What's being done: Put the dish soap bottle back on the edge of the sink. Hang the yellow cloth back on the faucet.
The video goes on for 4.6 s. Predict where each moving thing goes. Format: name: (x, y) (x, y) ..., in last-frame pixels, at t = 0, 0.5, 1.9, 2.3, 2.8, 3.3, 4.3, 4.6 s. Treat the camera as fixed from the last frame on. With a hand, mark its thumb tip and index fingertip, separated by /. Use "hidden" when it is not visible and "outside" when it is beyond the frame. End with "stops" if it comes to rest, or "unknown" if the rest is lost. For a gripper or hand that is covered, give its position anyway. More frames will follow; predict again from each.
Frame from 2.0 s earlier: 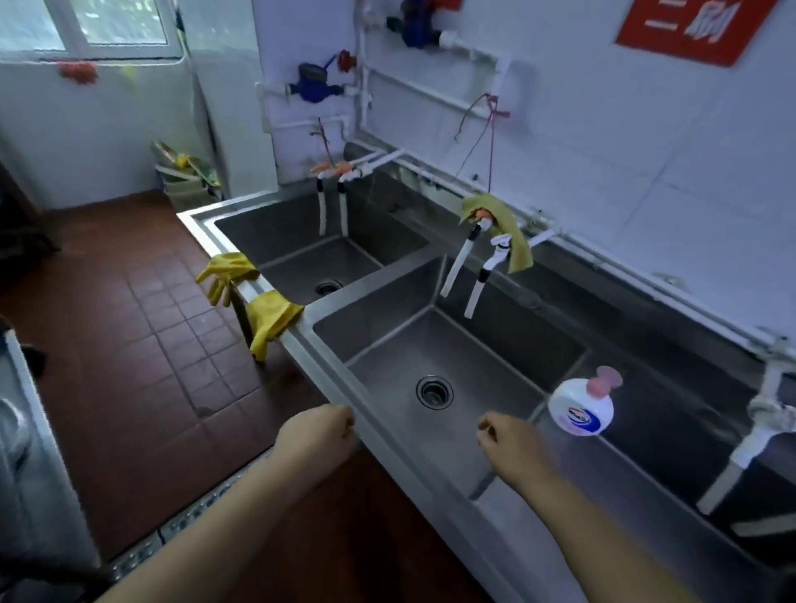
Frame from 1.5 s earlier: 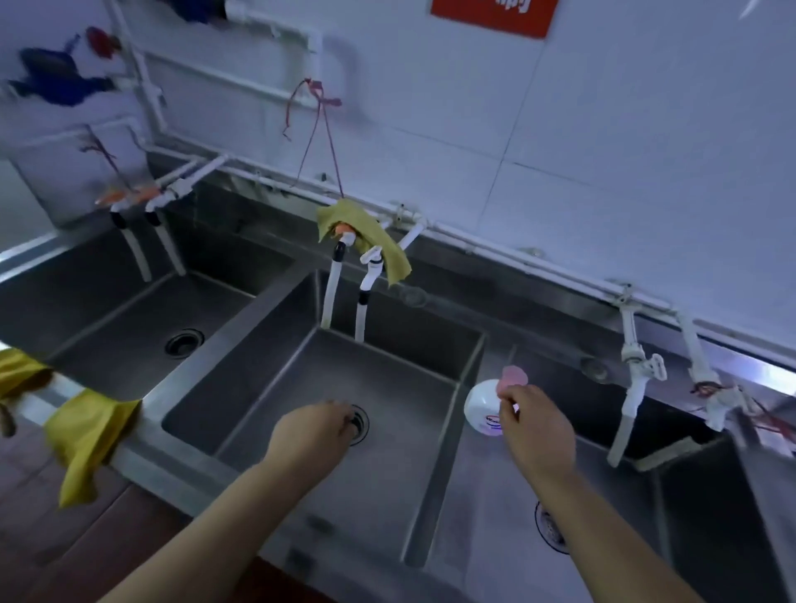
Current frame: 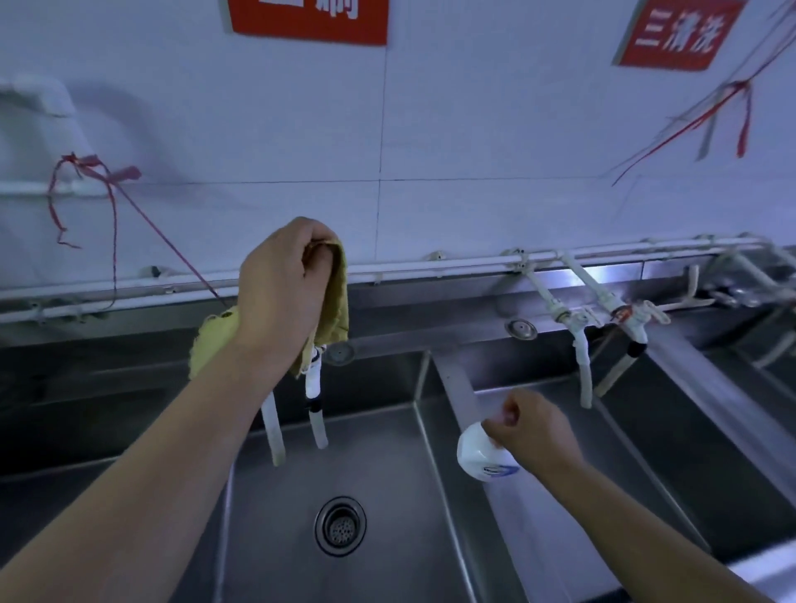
white soap bottle with pink pump: (488, 449) (699, 499) outside outside outside outside (783, 279) (783, 280)
yellow cloth: (323, 311) (640, 407) outside outside outside outside outside outside
left hand: (316, 244)/(335, 241) (651, 341)/(688, 343) outside outside outside outside outside outside
right hand: (485, 422)/(504, 421) (726, 475)/(748, 482) outside outside outside outside outside outside

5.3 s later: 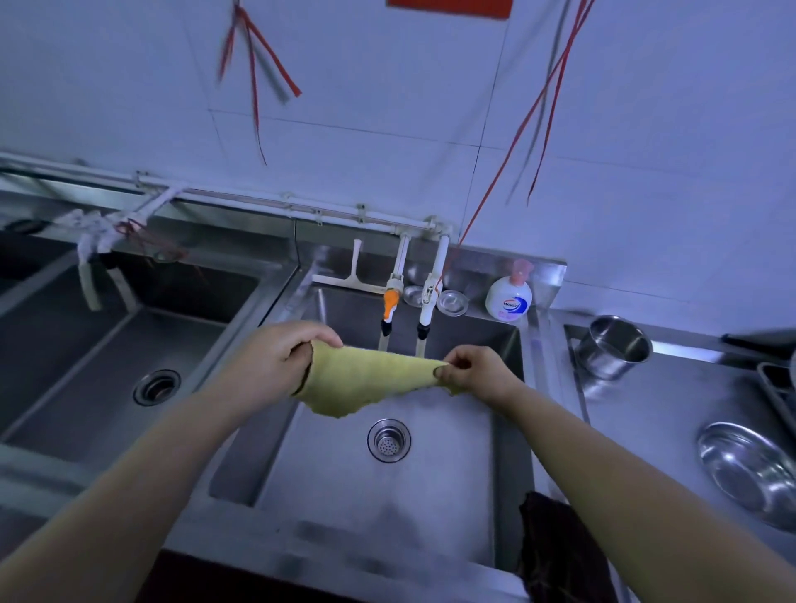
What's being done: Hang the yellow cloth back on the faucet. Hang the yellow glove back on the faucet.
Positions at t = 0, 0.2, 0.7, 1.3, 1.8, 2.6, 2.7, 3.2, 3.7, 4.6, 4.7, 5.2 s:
yellow cloth: (363, 378) (365, 389) (371, 398) (370, 372) (392, 400) (455, 409) (471, 408) (558, 409) (552, 391) (544, 387) (544, 387) hidden
left hand: (300, 347)/(340, 347) (285, 356)/(321, 366) (320, 353)/(315, 331) (309, 325)/(312, 314) (353, 346)/(356, 330) (447, 375)/(454, 371) (463, 373)/(470, 368) (540, 405)/(522, 384) (530, 396)/(504, 375) (399, 426)/(395, 416) (350, 441)/(344, 425) outside
right hand: (435, 375)/(443, 377) (433, 367)/(446, 371) (433, 368)/(433, 379) (440, 390)/(445, 380) (428, 381)/(437, 392) (498, 386)/(500, 379) (504, 385)/(498, 391) (579, 388)/(578, 405) (567, 391)/(576, 383) (470, 398)/(465, 387) (419, 413)/(415, 405) (22, 536)/(31, 539)

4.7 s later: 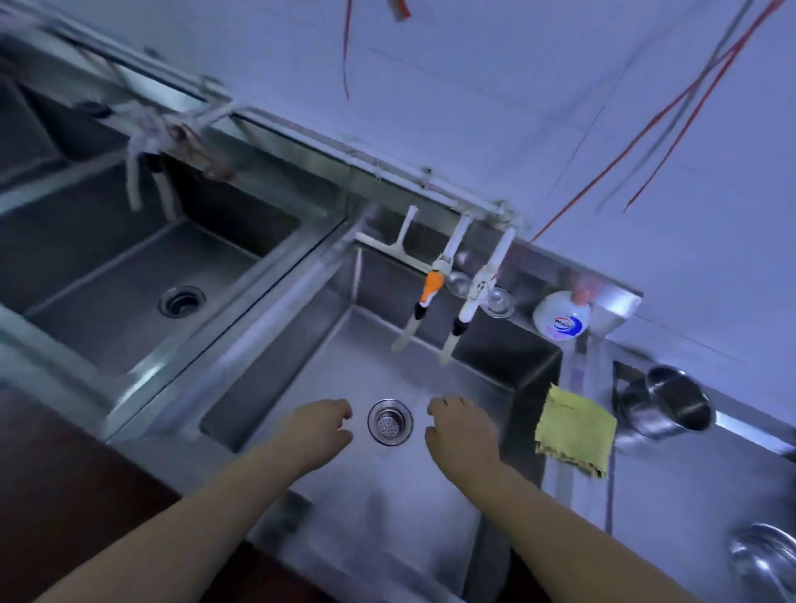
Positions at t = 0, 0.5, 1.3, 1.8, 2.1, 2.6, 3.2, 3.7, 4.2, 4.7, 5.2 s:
left hand: (351, 425)/(350, 406) outside outside outside outside outside outside outside outside outside outside
right hand: (434, 419)/(431, 408) (3, 427)/(11, 432) outside outside outside outside outside outside outside outside outside

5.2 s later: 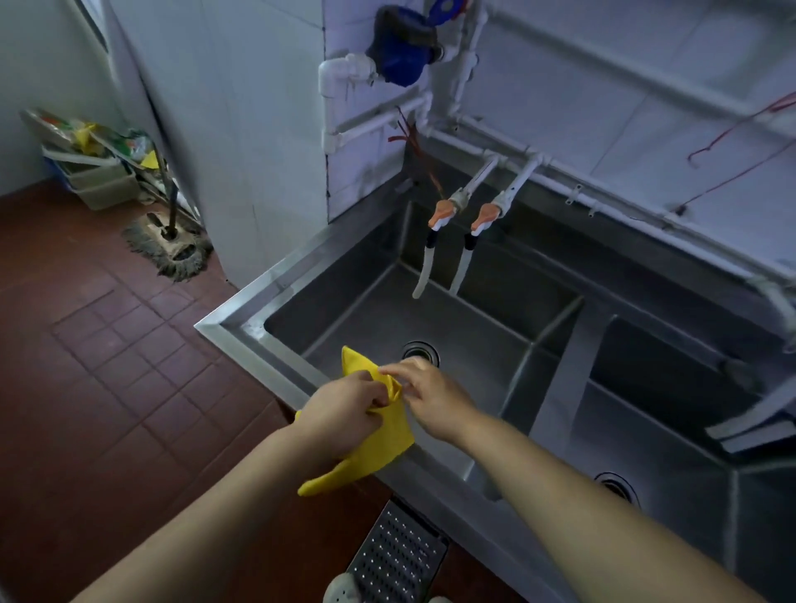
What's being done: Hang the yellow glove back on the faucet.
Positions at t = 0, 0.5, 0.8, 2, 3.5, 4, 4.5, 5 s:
yellow rubber glove: (371, 435) (508, 465) (716, 591) outside hidden outside outside outside
yellow rubber glove: (366, 441) (501, 469) (701, 589) outside hidden outside outside outside
left hand: (377, 411)/(385, 404) (525, 429)/(526, 430) (715, 543)/(720, 543) outside unknown
right hand: (405, 387)/(379, 370) (564, 454)/(570, 451) outside unknown

